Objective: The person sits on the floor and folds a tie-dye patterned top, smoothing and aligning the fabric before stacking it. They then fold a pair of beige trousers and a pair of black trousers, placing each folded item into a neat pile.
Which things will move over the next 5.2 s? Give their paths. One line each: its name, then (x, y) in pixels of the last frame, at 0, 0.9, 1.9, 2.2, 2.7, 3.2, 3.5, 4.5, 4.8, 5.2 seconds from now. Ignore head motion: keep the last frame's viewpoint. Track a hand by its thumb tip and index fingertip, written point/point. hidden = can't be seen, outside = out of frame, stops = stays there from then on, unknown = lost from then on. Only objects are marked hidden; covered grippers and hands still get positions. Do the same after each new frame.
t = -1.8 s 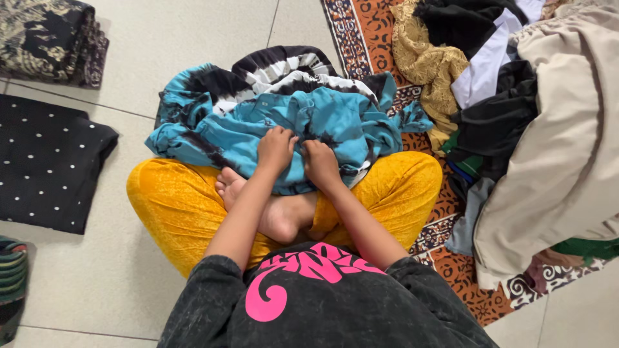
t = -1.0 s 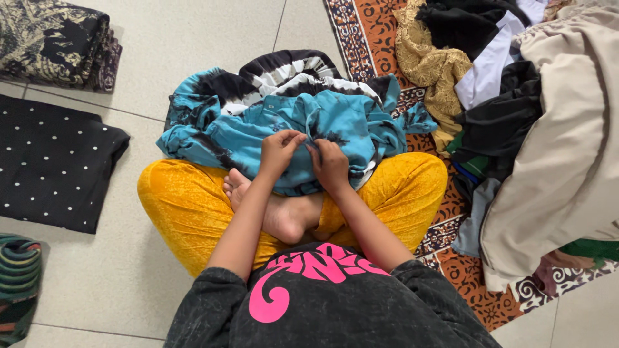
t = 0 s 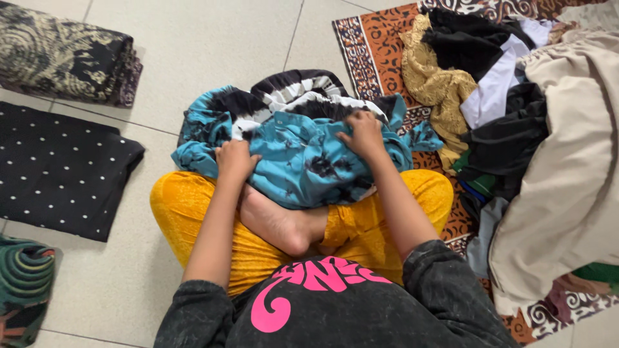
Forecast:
blue, black and white tie-dye top: (295, 135) (297, 131) (296, 34) (307, 87) (297, 70) (316, 47) (311, 118) (291, 49) (294, 43) (290, 47)
left hand: (260, 159)/(245, 152) (265, 173)/(254, 142) (225, 108)/(230, 97) (218, 172)/(222, 151) (247, 138)/(240, 125) (208, 103)/(224, 76) (210, 210)/(224, 184) (231, 121)/(193, 117) (222, 110)/(205, 114) (242, 124)/(235, 121)
right hand: (338, 131)/(347, 119) (340, 175)/(348, 149) (400, 117)/(400, 99) (434, 165)/(432, 159) (364, 121)/(374, 109) (441, 114)/(448, 90) (463, 215)/(452, 192) (394, 117)/(395, 113) (397, 97)/(398, 99) (383, 103)/(387, 98)

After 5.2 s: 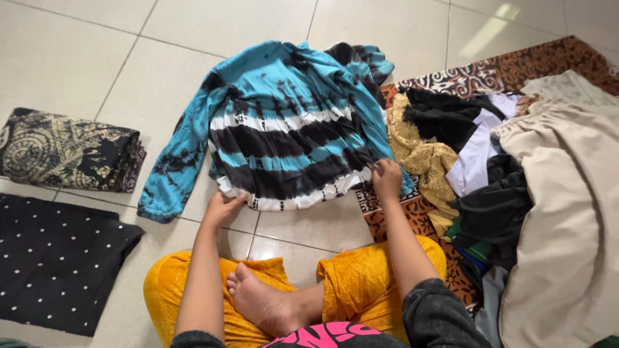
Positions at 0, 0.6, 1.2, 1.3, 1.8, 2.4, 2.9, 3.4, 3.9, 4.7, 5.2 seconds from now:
blue, black and white tie-dye top: (285, 126) (297, 119) (301, 179) (300, 180) (302, 188) (297, 153) (300, 194) (303, 106) (306, 161) (291, 194) (292, 187)
left hand: (244, 195)/(238, 192) (129, 140)/(138, 130) (223, 200)/(219, 195) (231, 200)/(216, 193) (273, 203)/(269, 196) (148, 163)/(153, 156) (223, 185)/(225, 190) (68, 149)/(78, 138) (172, 204)/(174, 208) (288, 290)/(298, 282) (289, 162)/(281, 148)
right hand: (374, 166)/(377, 162) (482, 145)/(476, 148) (470, 184)/(455, 181) (479, 188)/(462, 183) (358, 218)/(368, 223) (486, 158)/(494, 156) (391, 188)/(392, 186) (550, 117)/(543, 110) (437, 196)/(435, 195) (328, 308)/(317, 301) (332, 176)/(341, 169)

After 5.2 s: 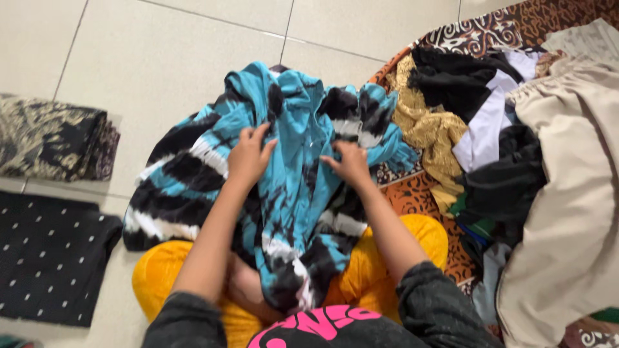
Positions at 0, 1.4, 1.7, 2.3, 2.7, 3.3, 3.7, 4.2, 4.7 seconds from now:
blue, black and white tie-dye top: (280, 169) (277, 155) (270, 150) (270, 150) (282, 151) (282, 141) (330, 215) (265, 91) (269, 92)
left hand: (277, 143)/(267, 126) (334, 246)/(316, 210) (324, 250)/(323, 246) (336, 236)/(324, 229) (339, 267)/(332, 258) (282, 233)/(275, 208) (241, 336)/(261, 311) (192, 114)/(144, 97) (248, 206)/(227, 201)
right hand: (324, 155)/(335, 147) (361, 163)/(376, 172) (335, 140)/(343, 145) (332, 134)/(341, 140) (385, 136)/(389, 145) (395, 121)/(392, 114) (480, 198)/(473, 179) (324, 82)/(345, 46) (302, 210)/(302, 174)

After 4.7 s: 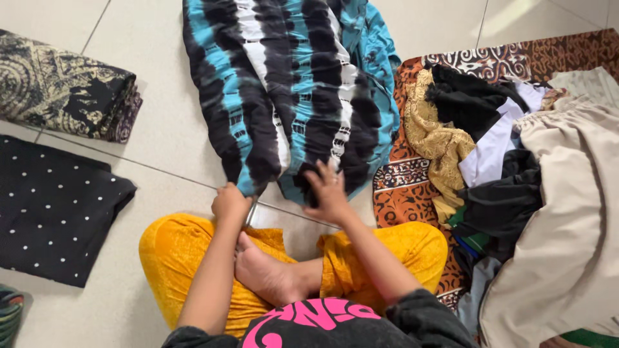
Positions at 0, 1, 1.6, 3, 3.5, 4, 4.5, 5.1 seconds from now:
blue, black and white tie-dye top: (290, 92) (286, 97) (283, 100) (305, 91) (293, 110) (289, 121) (292, 128) (288, 127)
left hand: (253, 200)/(233, 192) (227, 165)/(214, 159) (205, 155)/(199, 151) (166, 166)/(171, 166) (147, 165)/(149, 161) (189, 177)/(190, 178) (190, 201)/(183, 184) (224, 207)/(207, 197)
right hand: (307, 210)/(312, 175) (288, 178)/(291, 146) (314, 145)/(315, 141) (413, 113)/(412, 92) (429, 141)/(431, 143) (374, 148)/(375, 128) (398, 163)/(399, 160) (374, 181)/(397, 175)

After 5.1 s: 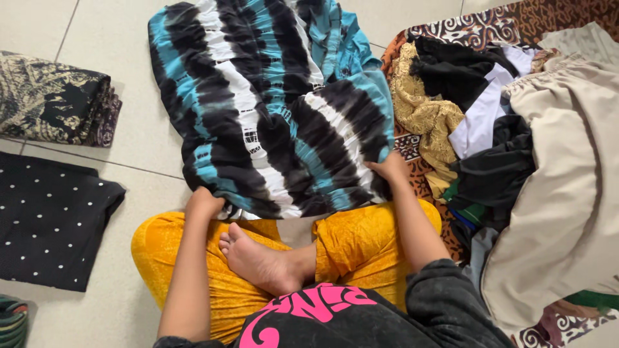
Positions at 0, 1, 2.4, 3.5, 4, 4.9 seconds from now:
blue, black and white tie-dye top: (276, 116) (281, 74) (286, 105) (292, 98) (285, 94) (296, 151)
left hand: (219, 201)/(201, 193) (143, 72)/(123, 58) (184, 184)/(178, 162) (201, 163)/(201, 148) (193, 166)/(187, 159) (186, 169)/(190, 175)
right hand: (367, 164)/(391, 156) (420, 59)/(414, 55) (378, 155)/(403, 146) (413, 141)/(414, 142) (358, 153)/(391, 146) (388, 169)/(383, 167)

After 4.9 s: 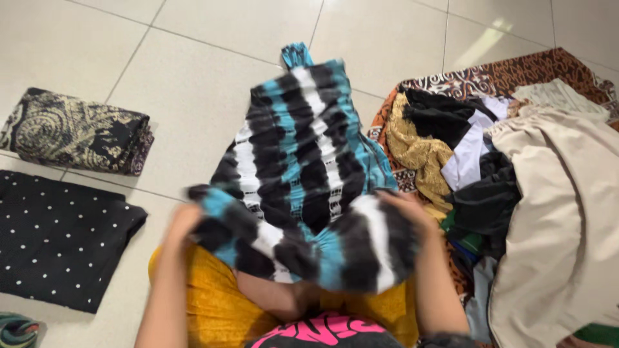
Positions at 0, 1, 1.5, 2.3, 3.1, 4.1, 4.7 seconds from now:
blue, black and white tie-dye top: (300, 184) (279, 121) (279, 133) (275, 125) (281, 140) (283, 147) (287, 198)
left hand: (199, 200)/(202, 207) (184, 200)/(186, 183) (215, 206)/(218, 200) (211, 195)/(206, 186) (221, 224)/(212, 210) (210, 183)/(199, 190) (202, 208)/(208, 212)
right hand: (385, 199)/(381, 198) (380, 183)/(391, 182) (363, 181)/(376, 180) (369, 140)/(365, 134) (337, 172)/(352, 170) (361, 168)/(373, 175) (382, 204)/(381, 198)

